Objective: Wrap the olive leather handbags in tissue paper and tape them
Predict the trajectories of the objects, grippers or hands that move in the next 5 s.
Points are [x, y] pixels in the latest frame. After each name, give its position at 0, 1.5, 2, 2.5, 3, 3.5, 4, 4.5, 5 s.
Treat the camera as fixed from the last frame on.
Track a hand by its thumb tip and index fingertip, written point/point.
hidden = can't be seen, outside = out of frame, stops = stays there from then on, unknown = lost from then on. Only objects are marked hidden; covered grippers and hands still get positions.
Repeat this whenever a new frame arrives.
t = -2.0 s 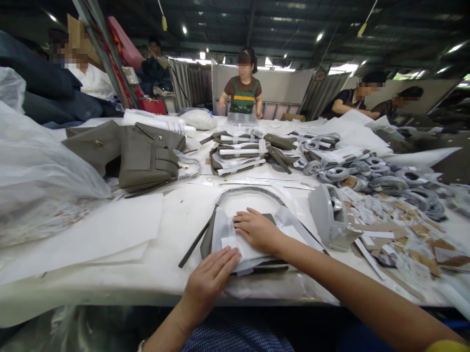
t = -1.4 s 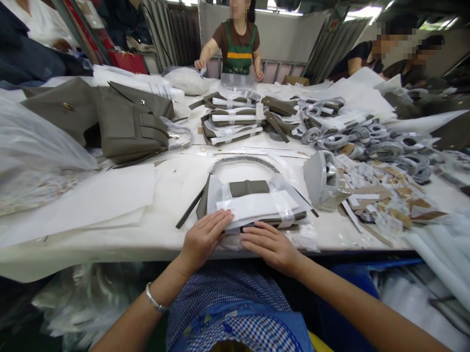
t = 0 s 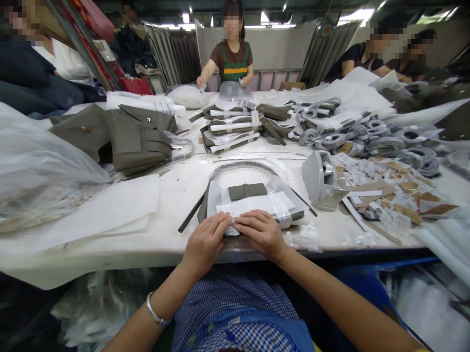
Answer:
piece of clear tape: [232, 227] [236, 266] [226, 219] [230, 224] hidden hidden hidden hidden hidden
strip of clear tape: hidden hidden hidden hidden hidden hidden [340, 176] [335, 208] [337, 209]
left hand: [225, 233]/[233, 218] [223, 234]/[233, 221] [224, 236]/[230, 230] [222, 233]/[230, 222] [226, 231]/[233, 213] [229, 234]/[235, 214] [228, 233]/[236, 216] [228, 235]/[234, 216] [226, 232]/[229, 213]
right hand: [242, 230]/[231, 226] [241, 265]/[229, 265] [232, 213]/[227, 216] [225, 209]/[230, 204] [274, 187]/[272, 182] [337, 171]/[337, 177] [351, 166]/[343, 169] [342, 201]/[338, 204] [340, 209]/[336, 211]

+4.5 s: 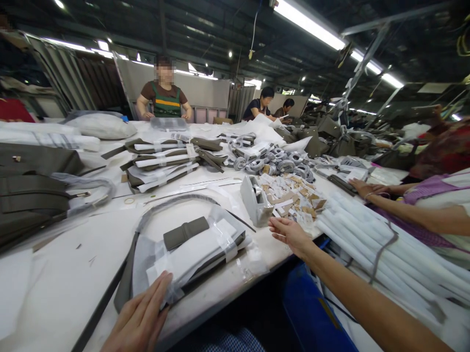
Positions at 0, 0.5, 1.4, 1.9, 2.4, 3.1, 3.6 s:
strip of clear tape: [269, 225] [269, 227] [165, 272] [164, 269] [163, 266] [160, 256] [163, 252]
left hand: [167, 309]/[171, 278] [163, 306]/[165, 276] [152, 307]/[166, 279] unknown
right hand: [271, 218]/[270, 221] [271, 227]/[270, 228] [163, 271]/[168, 265] [170, 276]/[169, 259] [161, 262]/[167, 242] [155, 268]/[150, 240] [156, 230]/[158, 237]

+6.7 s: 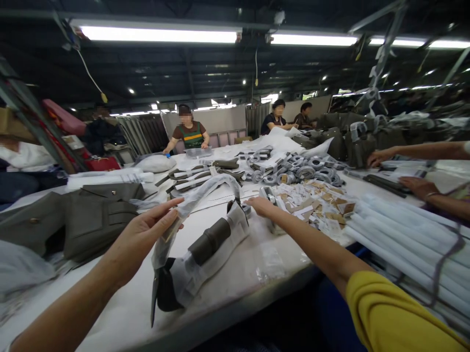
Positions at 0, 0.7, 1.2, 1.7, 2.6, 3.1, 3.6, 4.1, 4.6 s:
olive handbag wrapped in tissue paper: [206, 254] [202, 255] [197, 268] [200, 267] [206, 252] [202, 254] [199, 265] [195, 270] [193, 270]
coiled strap in plastic wrap: hidden hidden [210, 222] [196, 226] [186, 207] [183, 212] [187, 226] [187, 229] [189, 229]
brown and white cardboard strip: hidden hidden hidden hidden [291, 216] [294, 209] [208, 227] [204, 228] [211, 233]
left hand: [180, 209]/[179, 199] [179, 203]/[186, 199] [191, 206]/[196, 215] [191, 208]/[200, 215] [175, 201]/[176, 195] [180, 202]/[178, 197] [186, 208]/[192, 201] [188, 213]/[195, 199] [195, 216]/[201, 206]
right hand: [254, 206]/[245, 202] [243, 204]/[246, 206] [213, 242]/[204, 232] [199, 240]/[190, 233] [300, 229]/[300, 232] [301, 217]/[298, 218] [221, 238]/[216, 242] [207, 235]/[203, 237] [199, 216]/[194, 223]

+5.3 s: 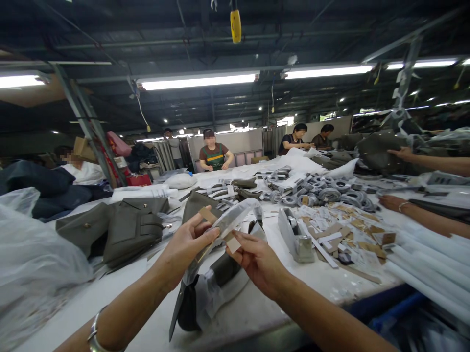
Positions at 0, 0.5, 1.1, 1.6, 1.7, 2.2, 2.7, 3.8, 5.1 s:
brown and white cardboard strip: [233, 243] [224, 229] [224, 233] [223, 231] [222, 231] [215, 229] [217, 230] [223, 233] [226, 238]
left hand: [220, 227]/[212, 206] [223, 234]/[224, 221] [218, 239]/[221, 221] [223, 246]/[222, 220] [223, 241]/[222, 222] [222, 232]/[210, 215] [221, 233]/[212, 218] [224, 237]/[222, 224] [227, 241]/[224, 231]
right hand: [238, 231]/[227, 231] [227, 231]/[222, 231] [224, 230]/[228, 241] [226, 236]/[228, 238] [227, 236]/[228, 238] [293, 225]/[294, 225] [312, 231]/[308, 234] [226, 236]/[229, 248] [230, 242]/[229, 244]

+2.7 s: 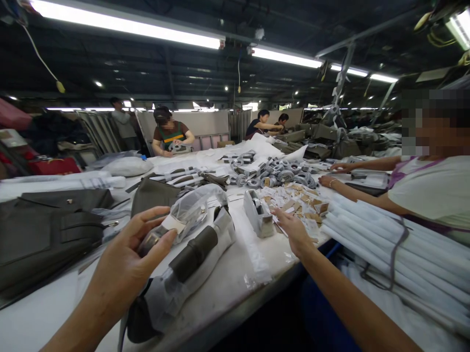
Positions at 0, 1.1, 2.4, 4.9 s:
olive handbag wrapped in tissue paper: [185, 269] [181, 278] [190, 272] [215, 175]
olive handbag with gold clasp: [153, 197] [153, 197] [153, 197] [158, 207]
brown and white cardboard strip: [173, 225] [180, 228] [185, 233] hidden
left hand: [177, 230]/[166, 210] [182, 233]/[179, 217] [186, 238]/[182, 225] [192, 212]/[191, 215]
right hand: [274, 210]/[269, 213] [184, 232]/[189, 244] [190, 238]/[189, 240] unknown

